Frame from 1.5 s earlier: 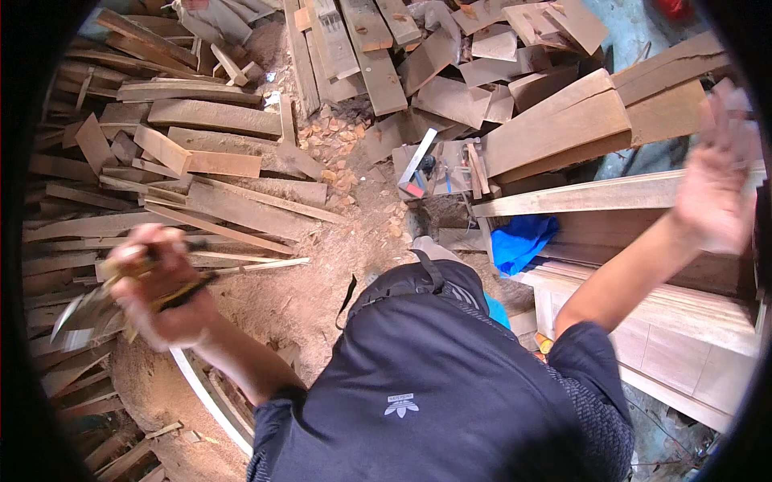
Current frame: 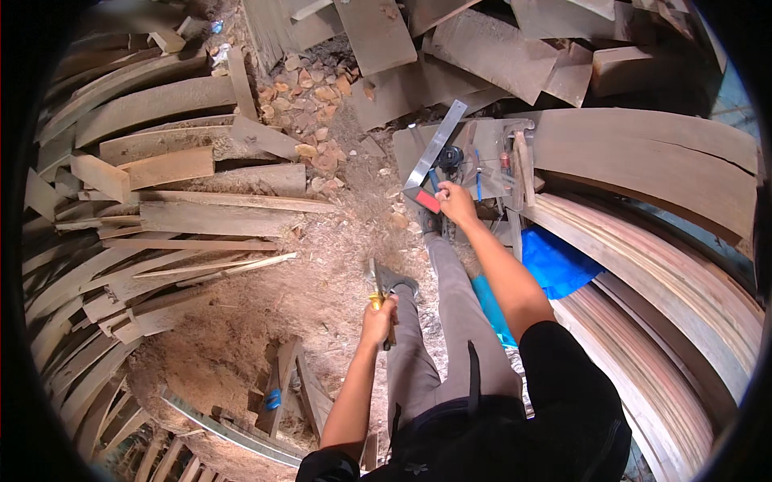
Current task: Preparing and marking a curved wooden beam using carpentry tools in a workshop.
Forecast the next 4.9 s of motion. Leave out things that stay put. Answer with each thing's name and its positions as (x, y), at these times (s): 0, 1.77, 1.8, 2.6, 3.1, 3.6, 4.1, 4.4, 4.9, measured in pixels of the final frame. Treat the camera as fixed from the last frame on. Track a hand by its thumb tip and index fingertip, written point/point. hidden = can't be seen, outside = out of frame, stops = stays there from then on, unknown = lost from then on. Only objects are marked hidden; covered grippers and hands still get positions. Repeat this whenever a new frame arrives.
yellow-and-black pliers: (380, 301) (350, 297) (352, 298) (363, 357) (381, 298) (377, 248) (381, 344) (401, 352) (397, 347)
metal try square with red handle: (432, 154) (351, 269) (352, 267) (349, 335) (361, 268) (401, 205) (414, 157) stops
black tape measure: (450, 158) hidden hidden (451, 228) (439, 164) stops
left hand: (393, 296)/(393, 308) (362, 286)/(368, 299) (364, 286)/(370, 299) (376, 350)/(379, 357) (394, 286)/(401, 293) (393, 241)/(397, 245) (391, 336)/(391, 346) (409, 344)/(413, 349) (403, 339)/(410, 342)
right hand: (437, 194)/(439, 188) (438, 168)/(434, 159) (439, 166)/(436, 157) (436, 236)/(448, 215) (429, 249)/(413, 226) (431, 257)/(421, 231) (430, 196)/(426, 178) (438, 187)/(428, 171) (436, 186)/(434, 174)

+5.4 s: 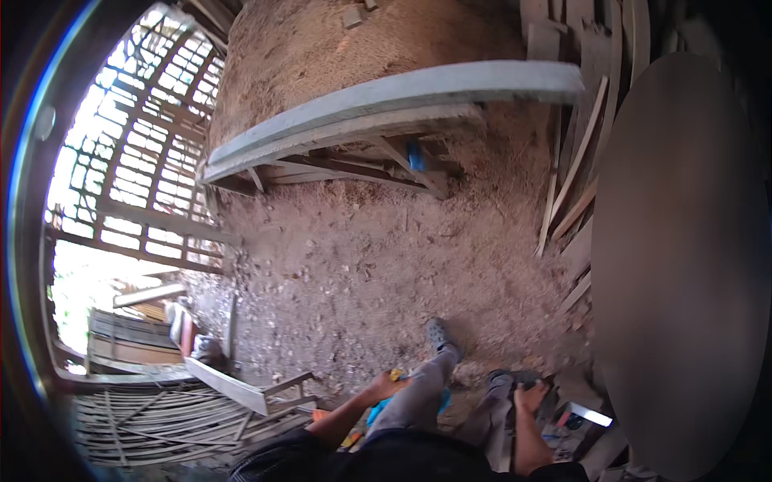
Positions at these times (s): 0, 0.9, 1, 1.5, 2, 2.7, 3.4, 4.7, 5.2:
yellow-and-black pliers: (396, 376) (459, 186) (465, 168) (401, 130) (426, 244) (428, 287) (447, 315) (276, 319) (229, 232)
claw hammer with wooden handle: (551, 457) (551, 457) (551, 457) (551, 457) (551, 457) (550, 459) outside (348, 229) (273, 154)
left hand: (412, 379)/(399, 380) (394, 203)/(403, 193) (369, 189)/(375, 184) (364, 131)/(383, 136) (458, 244)/(452, 247) (427, 306)/(420, 289) (449, 332)/(438, 321) (280, 311)/(286, 318) (236, 225)/(238, 229)
right hand: (521, 385)/(541, 381) (446, 212)/(452, 204) (452, 188)/(457, 184) (396, 155)/(411, 137) (387, 297)/(437, 302) (531, 455)/(534, 460) (556, 478)/(553, 480) (342, 234)/(347, 241) (269, 153)/(273, 159)

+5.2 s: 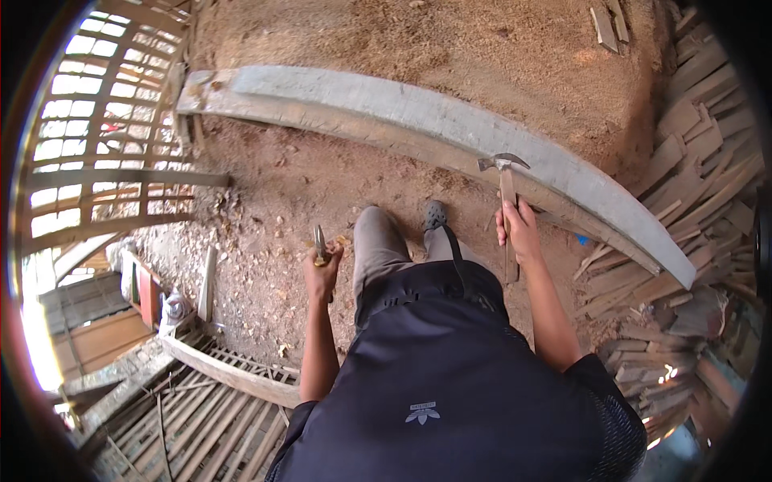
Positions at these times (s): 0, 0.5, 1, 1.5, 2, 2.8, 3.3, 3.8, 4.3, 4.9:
yellow-and-black pliers: (321, 255) (356, 106) (360, 104) (361, 103) (360, 102) (360, 103) (361, 102) (359, 102) (358, 103) (400, 123)
claw hammer with wooden handle: (508, 202) (488, 130) (453, 101) (446, 95) (459, 103) (451, 92) (448, 105) (422, 82) (531, 152) (565, 181)
left hand: (343, 249)/(337, 250) (371, 115)/(358, 102) (371, 112)/(357, 97) (373, 112)/(357, 96) (372, 112)/(357, 95) (371, 112)/(357, 96) (375, 112)/(358, 95) (374, 112)/(357, 96) (372, 113)/(355, 97) (415, 107)/(423, 117)
right hand: (506, 202)/(502, 209) (490, 144)/(495, 142) (468, 112)/(470, 103) (463, 109)/(469, 106) (476, 112)/(477, 108) (469, 100)/(470, 96) (459, 108)/(461, 102) (449, 96)/(447, 90) (534, 167)/(532, 144) (476, 172)/(497, 148)

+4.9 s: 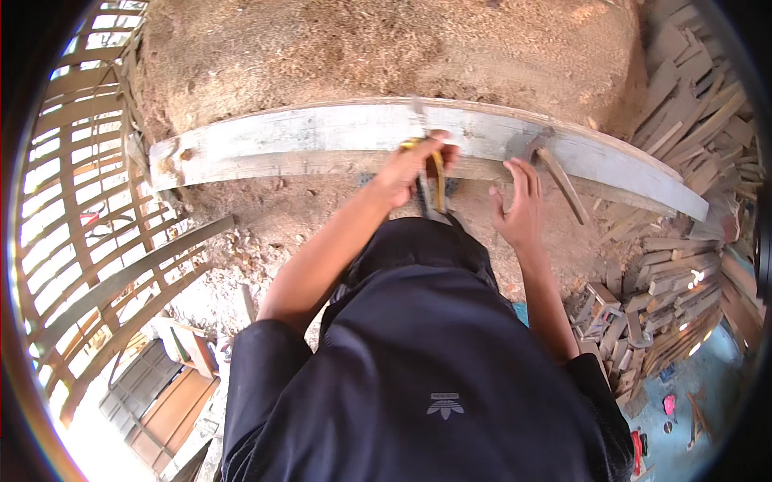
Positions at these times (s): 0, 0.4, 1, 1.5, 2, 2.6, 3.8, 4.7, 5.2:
yellow-and-black pliers: (427, 154) (406, 160) (467, 160) (500, 169) (511, 182) (504, 167) (517, 188) (514, 155) (515, 157)
left hand: (441, 136)/(448, 138) (434, 159)/(431, 172) (461, 184)/(481, 150) (502, 176)/(505, 157) (517, 187)/(505, 187) (422, 118)/(416, 95) (420, 115)/(416, 102) stops
right hand: (513, 184)/(530, 157) (581, 196)/(590, 175) (449, 211)/(473, 171) (494, 202)/(499, 175) (489, 215)/(513, 198) (499, 195)/(506, 176) (525, 211)/(506, 205) (544, 162)/(505, 162) (540, 172)/(528, 165)

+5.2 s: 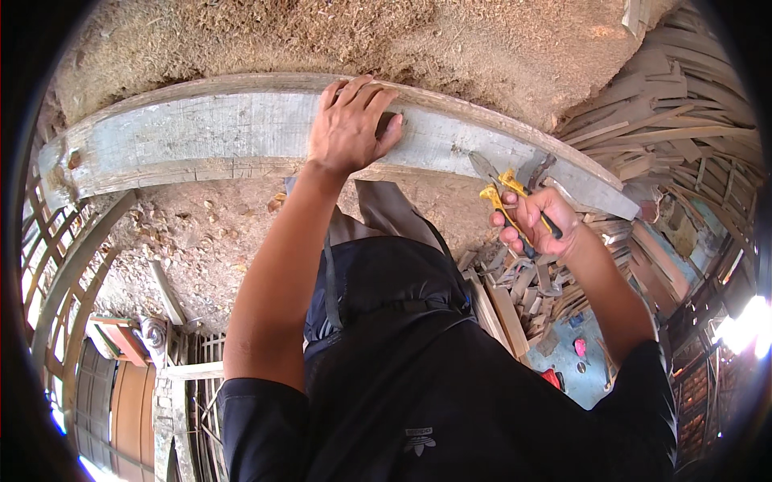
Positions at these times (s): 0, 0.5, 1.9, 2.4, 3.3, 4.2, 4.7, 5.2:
yellow-and-black pliers: (503, 190) (501, 207) (495, 207) (486, 223) (466, 176) (567, 229) (468, 178) (458, 176)
left hand: (397, 116)/(392, 92) (387, 117)/(385, 94) (389, 123)/(387, 101) (383, 117)/(378, 94) (384, 112)/(384, 94) (389, 105)/(382, 84) (383, 108)/(378, 91) (383, 112)/(380, 93)
right hand: (529, 219)/(515, 202) (508, 245)/(497, 223) (527, 243)/(481, 213) (496, 262)/(482, 237) (456, 203)/(470, 190) (543, 231)/(568, 217) (454, 213)/(474, 194) (449, 197)/(477, 184)

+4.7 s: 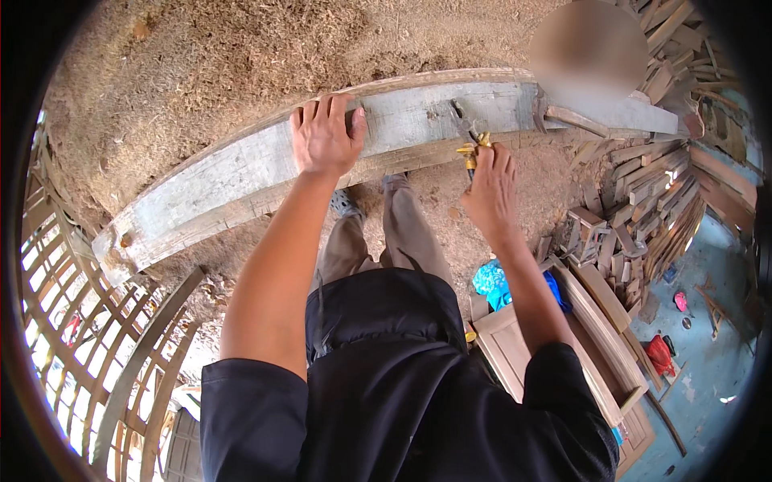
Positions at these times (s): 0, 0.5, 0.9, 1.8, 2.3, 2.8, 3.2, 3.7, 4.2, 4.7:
yellow-and-black pliers: (472, 142) (460, 144) (458, 145) (456, 149) (456, 156) (542, 157) (500, 175) (503, 183) (525, 151) (531, 138)
left hand: (356, 111)/(347, 100) (356, 114)/(348, 100) (461, 68)/(443, 47) (403, 156)/(395, 79) (392, 158)/(394, 90) (390, 153)/(388, 88) (387, 153)/(388, 86) (382, 155)/(382, 87) (378, 162)/(378, 93) (379, 165)/(375, 97)
right hand: (475, 184)/(483, 155) (463, 170)/(480, 143) (461, 167)/(479, 135) (450, 187)/(475, 169) (456, 196)/(476, 175) (536, 212)/(560, 190) (499, 226)/(521, 209) (505, 237)/(486, 192) (542, 217)/(524, 181) (555, 204)/(535, 170)

